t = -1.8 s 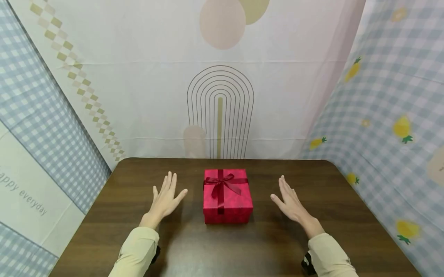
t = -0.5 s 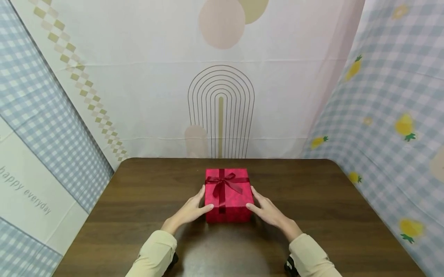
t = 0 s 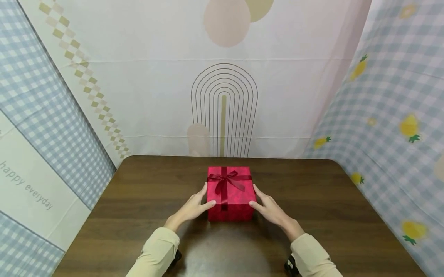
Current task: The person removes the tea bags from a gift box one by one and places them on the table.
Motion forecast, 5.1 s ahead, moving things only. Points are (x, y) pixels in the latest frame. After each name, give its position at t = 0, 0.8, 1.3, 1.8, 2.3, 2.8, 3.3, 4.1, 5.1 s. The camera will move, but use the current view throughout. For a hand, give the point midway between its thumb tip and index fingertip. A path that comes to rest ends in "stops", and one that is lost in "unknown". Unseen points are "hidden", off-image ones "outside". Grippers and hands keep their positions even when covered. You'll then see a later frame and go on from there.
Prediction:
red gift box lid with ribbon bow: (230, 186) (222, 173) (180, 177) (162, 192) (171, 198) stops
left hand: (213, 191) (202, 179) (161, 183) (145, 198) (155, 203) (152, 200) (194, 196) (218, 195) (217, 194)
right hand: (252, 192) (244, 182) (203, 185) (184, 198) (190, 206) (188, 200) (218, 175) (231, 187) (225, 190)

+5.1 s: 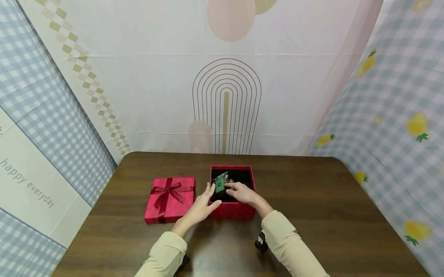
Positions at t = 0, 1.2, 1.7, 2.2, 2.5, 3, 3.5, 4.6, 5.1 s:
green-label tea bag: (221, 183) (264, 168) (273, 178) (270, 185) (268, 185) stops
right hand: (227, 187) (273, 173) (281, 181) (278, 188) (277, 188) (276, 187) (268, 173) (234, 176) (230, 184)

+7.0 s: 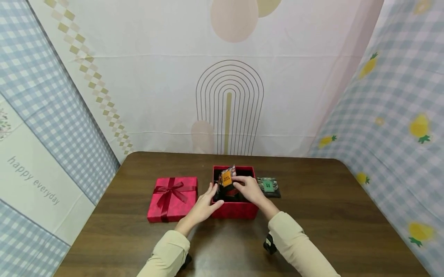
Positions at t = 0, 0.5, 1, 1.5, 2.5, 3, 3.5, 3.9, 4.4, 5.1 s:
orange-label tea bag: (227, 179) (244, 170) (265, 169) (284, 177) (294, 187) stops
right hand: (233, 181) (254, 172) (276, 172) (295, 180) (305, 190) (302, 190) (294, 179) (275, 173) (255, 173) (235, 178)

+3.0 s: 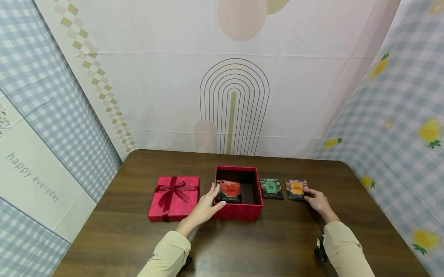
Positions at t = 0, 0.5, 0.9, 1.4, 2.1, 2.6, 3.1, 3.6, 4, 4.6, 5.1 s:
right hand: (306, 193) (298, 181) (278, 175) (259, 175) (238, 179) (235, 187) (234, 190) (232, 191) (233, 186) (230, 186) (230, 191)

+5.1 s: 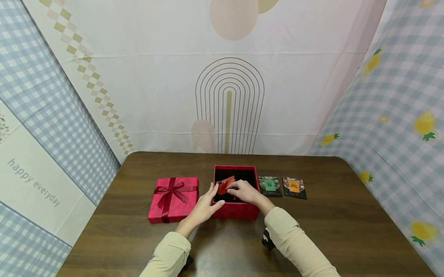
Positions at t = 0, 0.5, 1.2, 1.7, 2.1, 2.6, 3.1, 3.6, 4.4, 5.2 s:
red tea bag: (225, 185) (225, 178) (234, 174) (271, 163) (304, 168) (316, 181) (320, 186) (319, 188) stops
right hand: (228, 190) (234, 183) (249, 175) (284, 168) (317, 173) (329, 186) (333, 191) (331, 193) (318, 179) (280, 175)

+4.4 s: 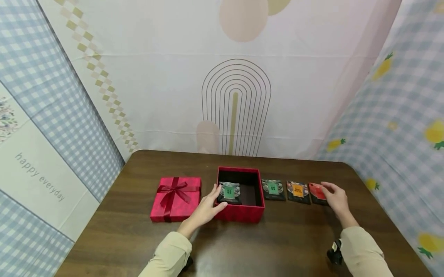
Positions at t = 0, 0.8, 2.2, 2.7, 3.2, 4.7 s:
green-label tea bag: (230, 192) (230, 192) (230, 192) (229, 192) (228, 191) (229, 183)
right hand: (323, 184) (284, 178) (239, 191) (236, 196) (235, 193) (236, 186)

